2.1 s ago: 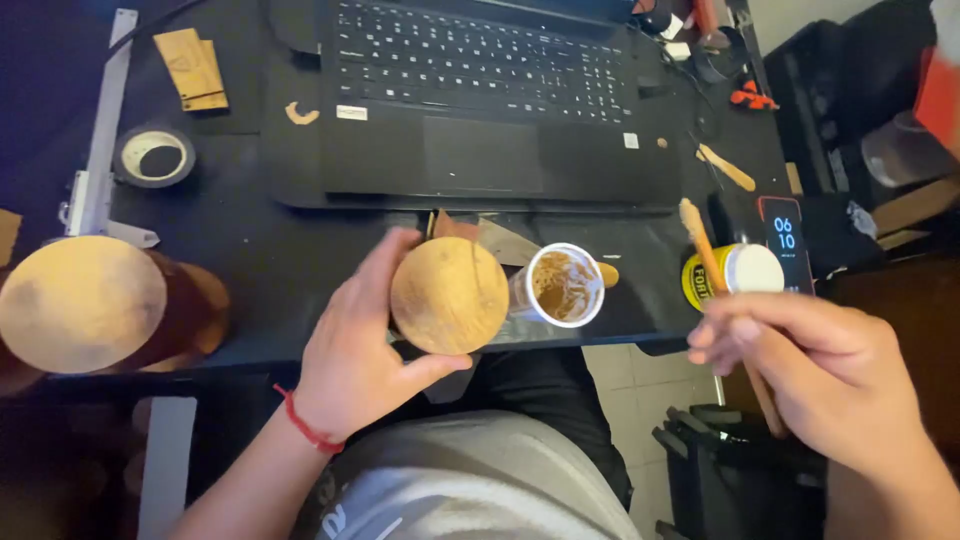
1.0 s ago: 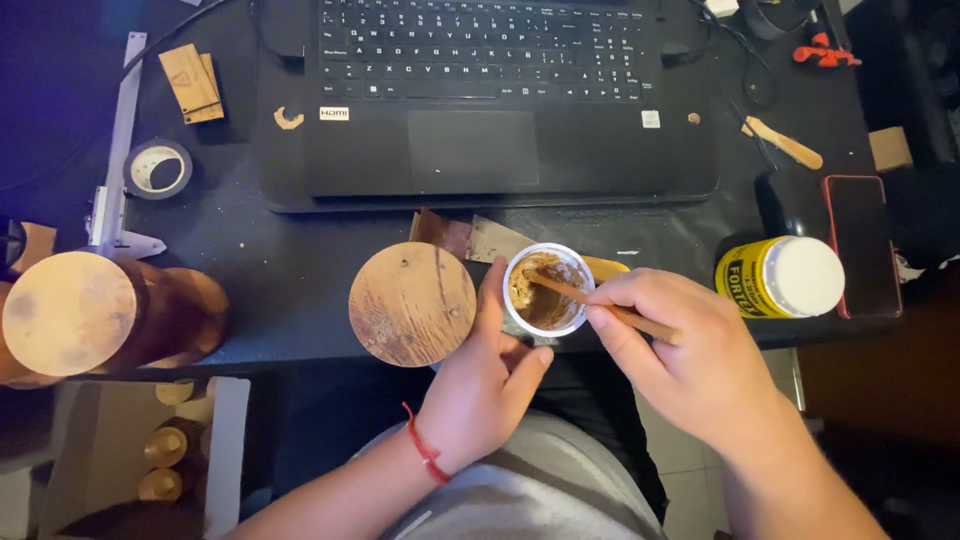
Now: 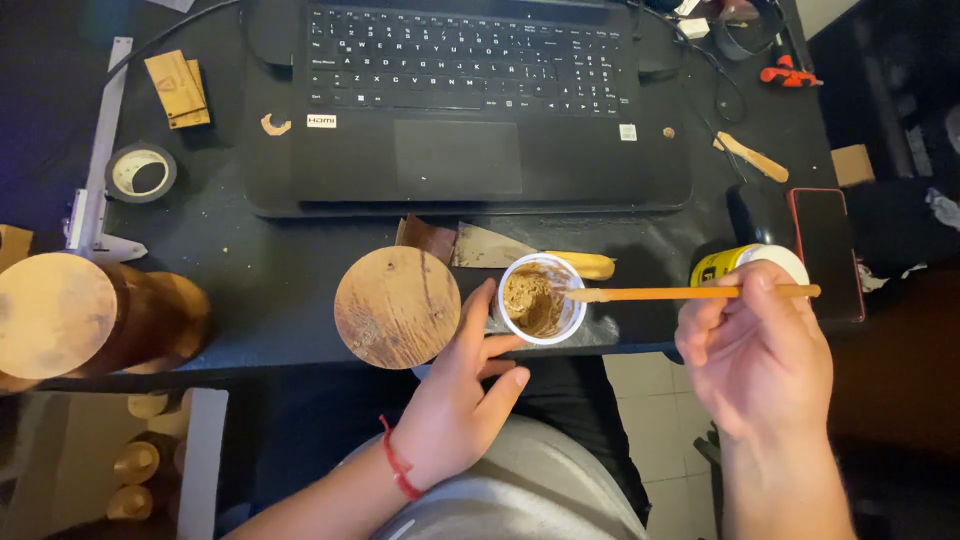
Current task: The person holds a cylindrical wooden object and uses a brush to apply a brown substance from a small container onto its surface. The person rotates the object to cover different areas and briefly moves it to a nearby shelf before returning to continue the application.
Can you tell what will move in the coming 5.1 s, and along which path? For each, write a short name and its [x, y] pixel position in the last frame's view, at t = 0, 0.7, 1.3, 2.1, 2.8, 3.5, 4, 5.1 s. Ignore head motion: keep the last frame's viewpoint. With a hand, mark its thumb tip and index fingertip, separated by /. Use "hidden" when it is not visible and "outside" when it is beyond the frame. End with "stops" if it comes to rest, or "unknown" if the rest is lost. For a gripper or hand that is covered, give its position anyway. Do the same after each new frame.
thin wooden brush stick: [687, 293] [704, 349] [666, 400] [592, 350] [470, 401] [460, 356] [455, 360] [492, 382]
left hand: [525, 370]/[494, 282] [522, 421]/[499, 328] [533, 442]/[530, 417] [416, 438]/[382, 308] [406, 389]/[379, 245] [403, 386]/[373, 249] stops
right hand: [755, 272]/[729, 289] [794, 343]/[744, 351] [741, 391]/[696, 390] [664, 378]/[640, 358] [500, 491]/[480, 425] [516, 404]/[446, 354] [532, 410]/[439, 354] [532, 412]/[487, 367]

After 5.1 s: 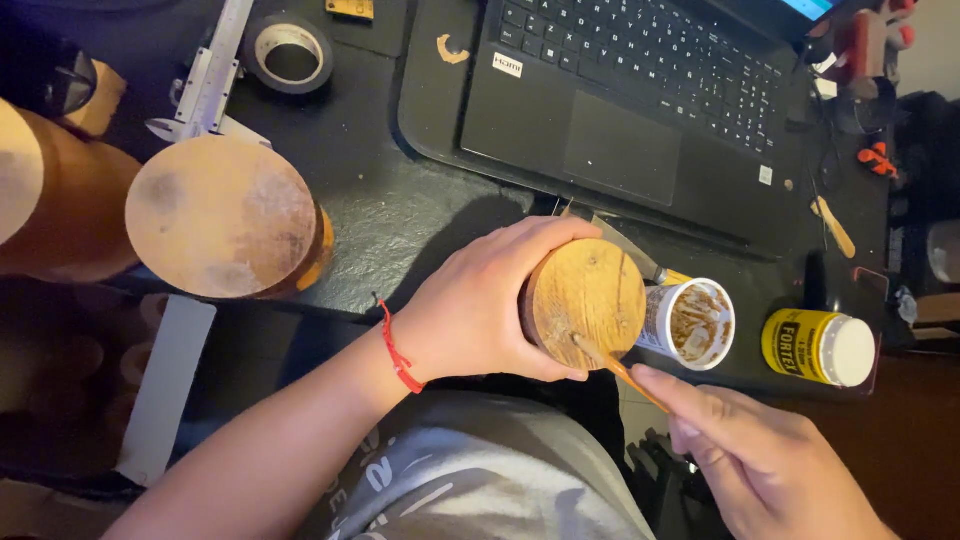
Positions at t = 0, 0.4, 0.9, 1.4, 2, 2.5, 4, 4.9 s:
thin wooden brush stick: [648, 393] [638, 374] [653, 334] [650, 346] [703, 305] [672, 299] [672, 330] [706, 272]
right hand: [692, 433]/[648, 378] [693, 426]/[638, 367] [756, 352]/[647, 315] [713, 377]/[633, 320] [767, 276]/[677, 282] [706, 294]/[643, 297] [708, 347]/[659, 321] [729, 282]/[677, 252]

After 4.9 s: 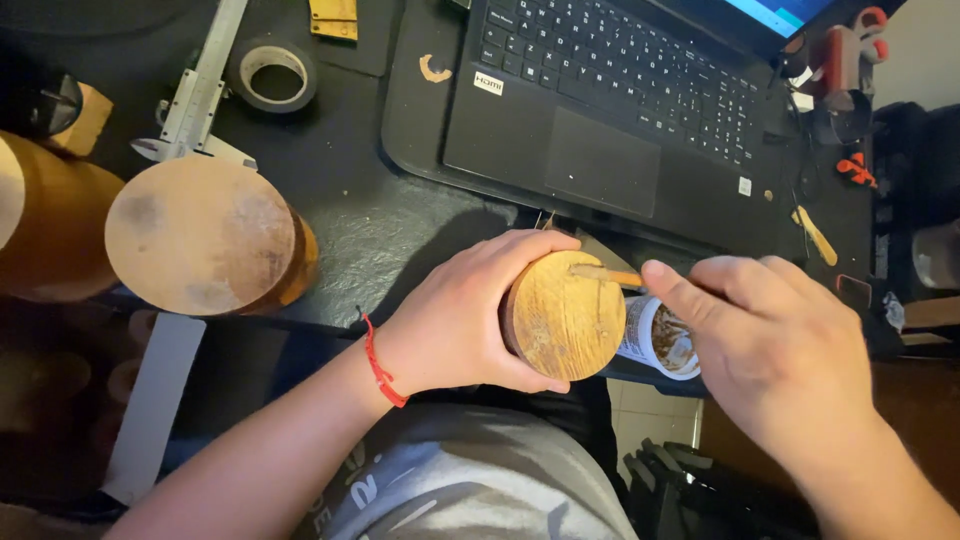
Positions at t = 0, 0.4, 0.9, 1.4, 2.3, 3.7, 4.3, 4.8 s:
thin wooden brush stick: [682, 287] [718, 283] [656, 291] [649, 285] [650, 307] [636, 255] [626, 268] [647, 277]
right hand: [706, 295]/[654, 267] [707, 274]/[670, 280] [666, 303]/[622, 264] [677, 296]/[617, 275] [688, 324]/[603, 287] [635, 265]/[631, 262] [619, 291]/[633, 279] [646, 286]/[666, 293]

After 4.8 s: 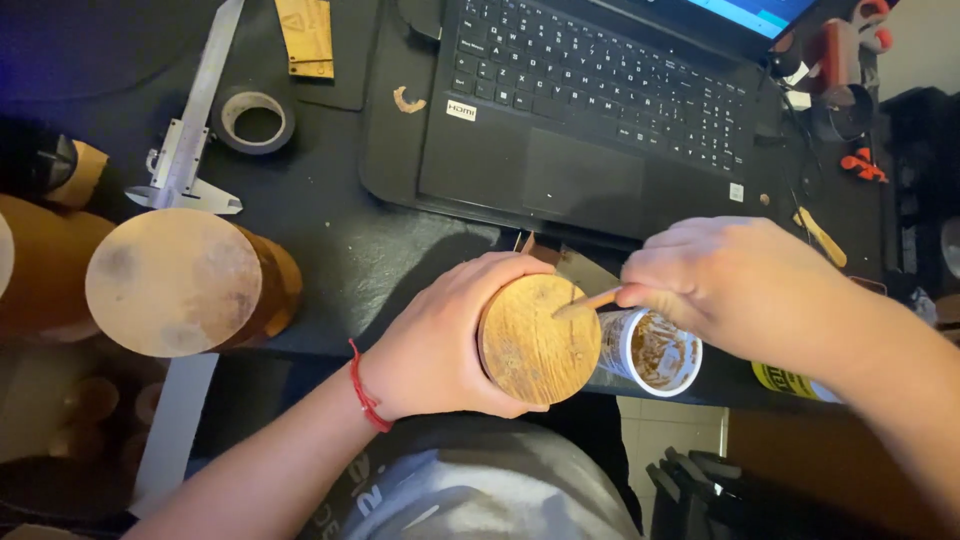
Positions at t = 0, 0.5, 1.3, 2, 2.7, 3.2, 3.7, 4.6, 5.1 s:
thin wooden brush stick: [627, 293] [635, 307] [617, 272] [626, 288] [656, 297] [636, 290] [709, 271] [673, 230] [710, 257]
right hand: [625, 302]/[648, 307] [632, 325]/[649, 326] [599, 289]/[613, 266] [608, 298]/[623, 289] [651, 309]/[665, 299] [627, 304]/[630, 287] [705, 315]/[683, 311] [633, 313]/[638, 346] [674, 296]/[705, 305]

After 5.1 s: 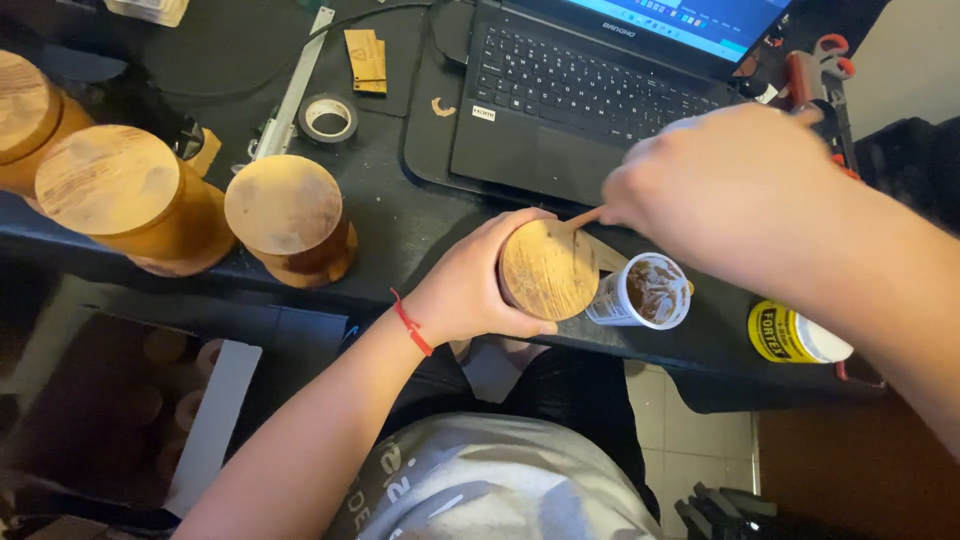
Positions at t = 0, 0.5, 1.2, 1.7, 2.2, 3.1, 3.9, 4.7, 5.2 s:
thin wooden brush stick: [667, 180] [634, 222] [619, 233] [668, 205] [812, 325] [731, 258] [737, 261] [792, 261] [820, 348]
left hand: [549, 333]/[552, 218] [547, 330]/[554, 219] [550, 327]/[557, 219] [550, 327]/[556, 216] [549, 331]/[551, 220] [549, 330]/[553, 222] [551, 331]/[554, 221] [551, 329]/[546, 220] [610, 426]/[623, 384]
right hand: [645, 213]/[669, 220] [627, 234]/[599, 224] [614, 241]/[592, 218] [642, 204]/[627, 205] [839, 321]/[790, 302] [662, 262]/[632, 269] [672, 261]/[639, 273] [757, 255]/[733, 253] [764, 330]/[746, 317]

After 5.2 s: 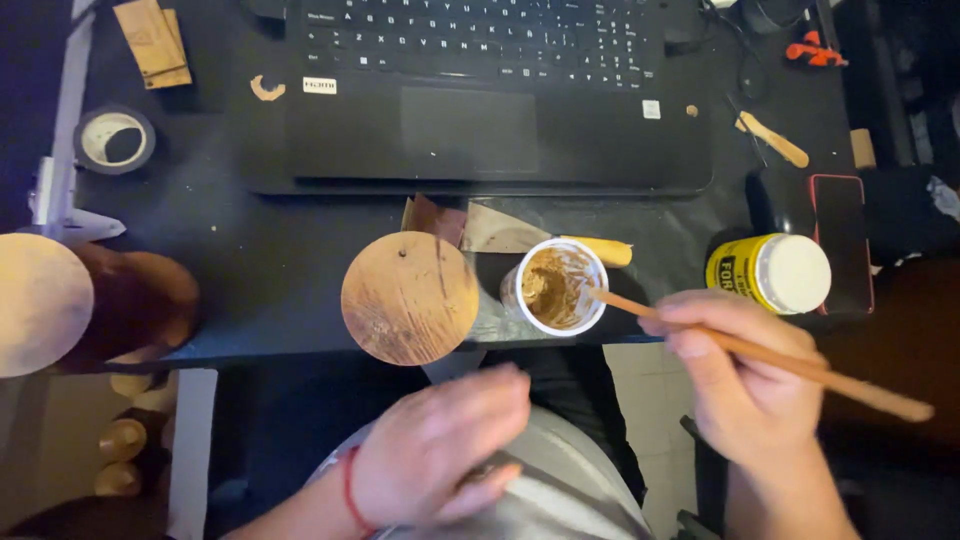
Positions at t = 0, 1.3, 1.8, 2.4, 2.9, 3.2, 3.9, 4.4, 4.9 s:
thin wooden brush stick: [750, 351] [714, 379] [665, 357] [674, 340] [760, 335] [757, 346] [530, 312] [500, 340] [513, 334]
white plastic cup of brown paste: [558, 287] [600, 334] [602, 335] [596, 341] [611, 307] [595, 291] [554, 293] stops
left hand: [511, 472]/[528, 411] [577, 335]/[608, 292] [589, 327]/[612, 302] [564, 334]/[606, 301] [584, 328]/[609, 278] [583, 325]/[555, 228] [374, 404]/[310, 242] [414, 383]/[358, 209] [417, 382]/[365, 213]
right hand: [681, 333]/[662, 314] [675, 365]/[677, 361] [646, 351]/[626, 337] [653, 328]/[629, 368] [819, 332]/[771, 327] [814, 346]/[776, 340] [570, 329]/[534, 298] [517, 369]/[511, 330] [535, 370]/[520, 347]

